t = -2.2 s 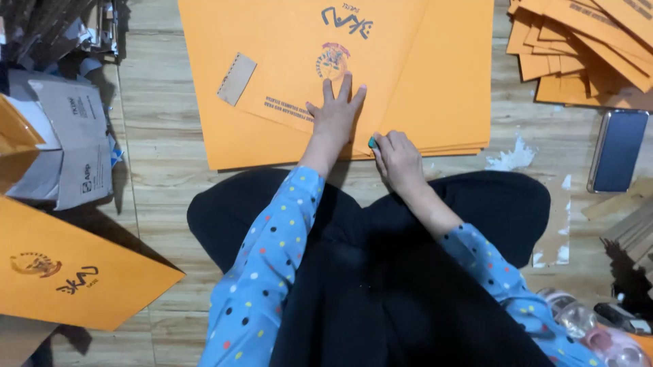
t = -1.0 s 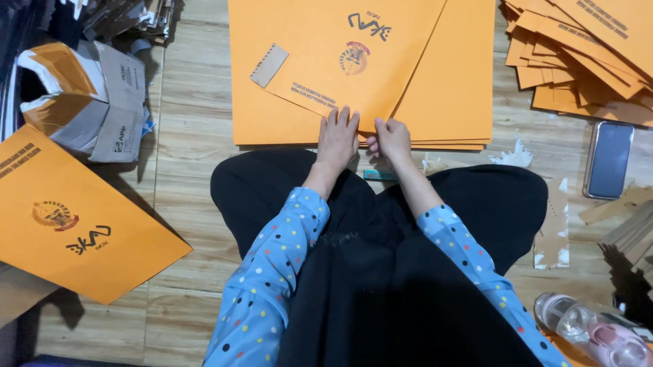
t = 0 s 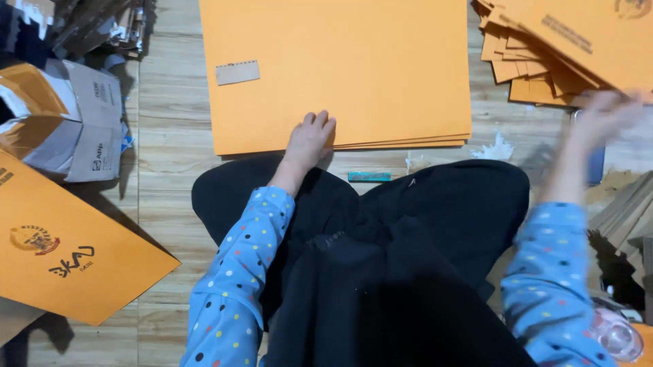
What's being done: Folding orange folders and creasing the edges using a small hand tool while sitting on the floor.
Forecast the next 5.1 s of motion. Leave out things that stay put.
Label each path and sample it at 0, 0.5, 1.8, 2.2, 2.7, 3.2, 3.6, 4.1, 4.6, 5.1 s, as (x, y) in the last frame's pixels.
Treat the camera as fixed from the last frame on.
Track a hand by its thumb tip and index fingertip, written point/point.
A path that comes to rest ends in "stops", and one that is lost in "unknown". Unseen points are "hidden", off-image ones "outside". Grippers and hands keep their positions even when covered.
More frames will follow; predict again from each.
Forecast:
orange printed folder: (602, 29) outside stops
orange printed folder: (339, 61) (339, 61) (342, 58) (353, 53) (437, 47) (407, 2) (421, 13) (383, 51) (368, 57) (366, 51)
small brown cardboard strip: (238, 72) (238, 72) (242, 70) (228, 80) (229, 91) stops
left hand: (327, 151)/(330, 122) (329, 149)/(331, 131) (254, 88)/(242, 56) (235, 88)/(212, 73) (303, 66)/(255, 42) (232, 35)/(207, 14) (268, 58)/(264, 50) (309, 96)/(291, 90) (319, 95)/(312, 101) (320, 87)/(316, 85)
right hand: (614, 94)/(643, 94) (444, 119)/(444, 118) (444, 83)/(450, 79) (471, 79)/(470, 70) (601, 78)/(619, 60) (563, 64)/(577, 79) (562, 61)/(585, 60) (430, 63)/(429, 57) (332, 116)/(331, 110) (383, 78)/(410, 32)

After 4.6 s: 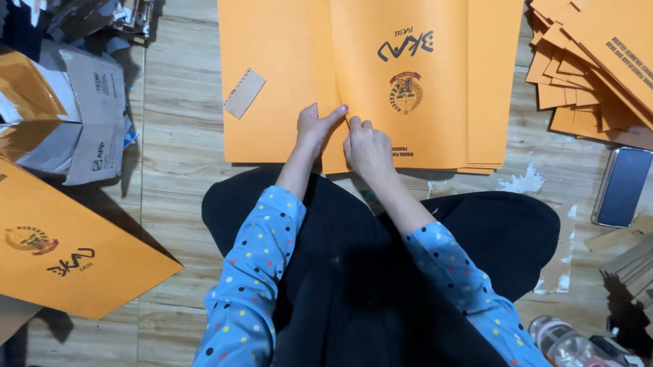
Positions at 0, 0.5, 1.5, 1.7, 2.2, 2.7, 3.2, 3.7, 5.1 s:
small brown cardboard strip: (244, 93) (244, 93) hidden hidden (329, 126) (329, 132) stops
left hand: (342, 109)/(333, 113) (345, 103)/(340, 97) (230, 105)/(259, 63) (225, 110)/(258, 79) (326, 150)/(333, 97) (329, 157)/(332, 111) (329, 157)/(332, 111) (327, 159)/(333, 113) (324, 157)/(331, 123)
right hand: (354, 136)/(355, 129) (419, 105)/(458, 58) (414, 95)/(448, 61) (415, 97)/(447, 63) (418, 96)/(449, 62) (420, 95)/(449, 62) (420, 92)/(451, 61) (420, 86)/(454, 57) (417, 82)/(453, 56)

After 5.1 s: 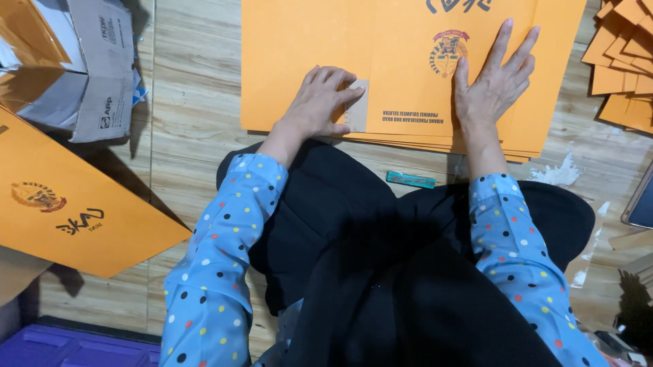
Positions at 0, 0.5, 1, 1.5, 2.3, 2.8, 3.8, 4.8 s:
left hand: (349, 131)/(361, 93) (347, 132)/(360, 92) (347, 132)/(360, 93) (347, 131)/(360, 93) (352, 134)/(353, 53) (352, 133)/(357, 57) (349, 131)/(364, 96) (357, 112)/(368, 96)

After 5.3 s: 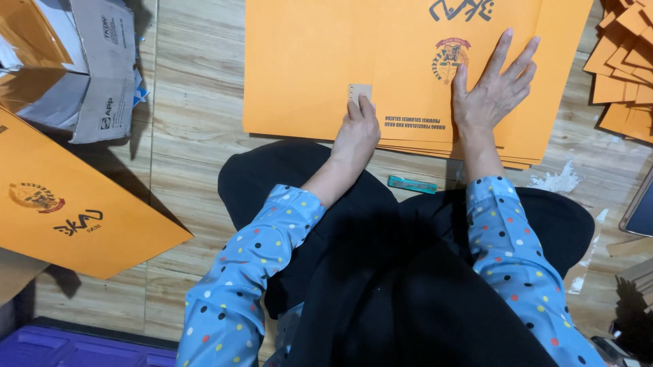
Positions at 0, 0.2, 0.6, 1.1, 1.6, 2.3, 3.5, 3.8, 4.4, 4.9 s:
small brown cardboard strip: (359, 104) (359, 104) (360, 105) (363, 117) (363, 118) (363, 125) (360, 111) stops
left hand: (368, 112)/(366, 99) (362, 116)/(364, 100) (355, 112)/(362, 111) (346, 130)/(364, 109) (348, 109)/(365, 106) (359, 101)/(372, 97) (415, 111)/(454, 66) (417, 110)/(454, 66) (416, 105)/(458, 60) (417, 106)/(458, 60)
right hand: (462, 59)/(512, 31) (462, 60)/(510, 32) (462, 59)/(511, 33) (462, 62)/(510, 34) (463, 62)/(509, 33) (465, 60)/(511, 33) (487, 140)/(528, 123) (495, 130)/(559, 113) outside outside

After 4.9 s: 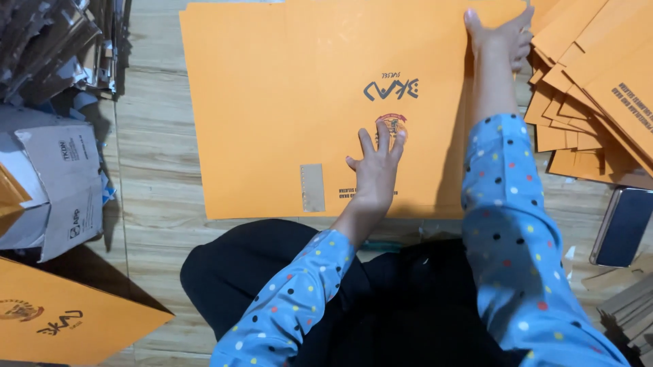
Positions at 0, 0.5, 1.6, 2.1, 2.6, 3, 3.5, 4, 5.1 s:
orange printed folder: (388, 110) (388, 110) (333, 99) (331, 96) (331, 96) (331, 96) (328, 106) (330, 102) outside
small teal hand tool: (381, 246) (381, 246) (365, 210) (440, 50) (413, 86) (360, 209) (357, 234) (361, 242) (361, 242)
left hand: (368, 173)/(398, 130) (370, 168)/(399, 130) (341, 204)/(361, 151) (341, 201)/(359, 146) (340, 201)/(359, 146) (336, 202)/(359, 148) (339, 203)/(335, 156) (332, 202)/(332, 178) (338, 209)/(342, 197)
right hand: (471, 11)/(535, 9) (459, 204)/(511, 178) (371, 214)/(366, 203) (447, 58)/(441, 54) (417, 95)/(419, 90) (361, 221)/(364, 210) (355, 246)/(356, 235) (337, 191)/(335, 199) (613, 191)/(611, 201)

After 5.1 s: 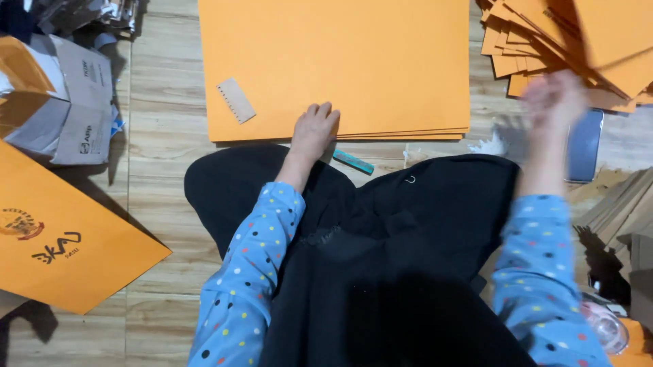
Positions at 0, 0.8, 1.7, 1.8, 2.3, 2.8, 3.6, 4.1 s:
orange printed folder: (617, 25) outside stops
orange printed folder: (335, 53) (335, 53) (340, 47) (339, 50) (343, 48) (421, 36) outside (440, 20)
small brown cardboard strip: (236, 100) (236, 100) (236, 100) (236, 100) (240, 99) (237, 92) (228, 85) (228, 85)
left hand: (330, 135)/(333, 116) (331, 137)/(333, 124) (328, 131)/(328, 126) (333, 135)/(331, 129) (309, 114)/(288, 93) (292, 111)/(258, 93) (245, 39)/(233, 23) (305, 72)/(294, 54)
right hand: (553, 74)/(554, 82) (458, 112)/(451, 111) (489, 73)/(464, 82) (453, 75)/(453, 81) (453, 92)/(458, 78) (552, 106)/(557, 95) (522, 76)/(532, 67) (567, 52)/(574, 43)

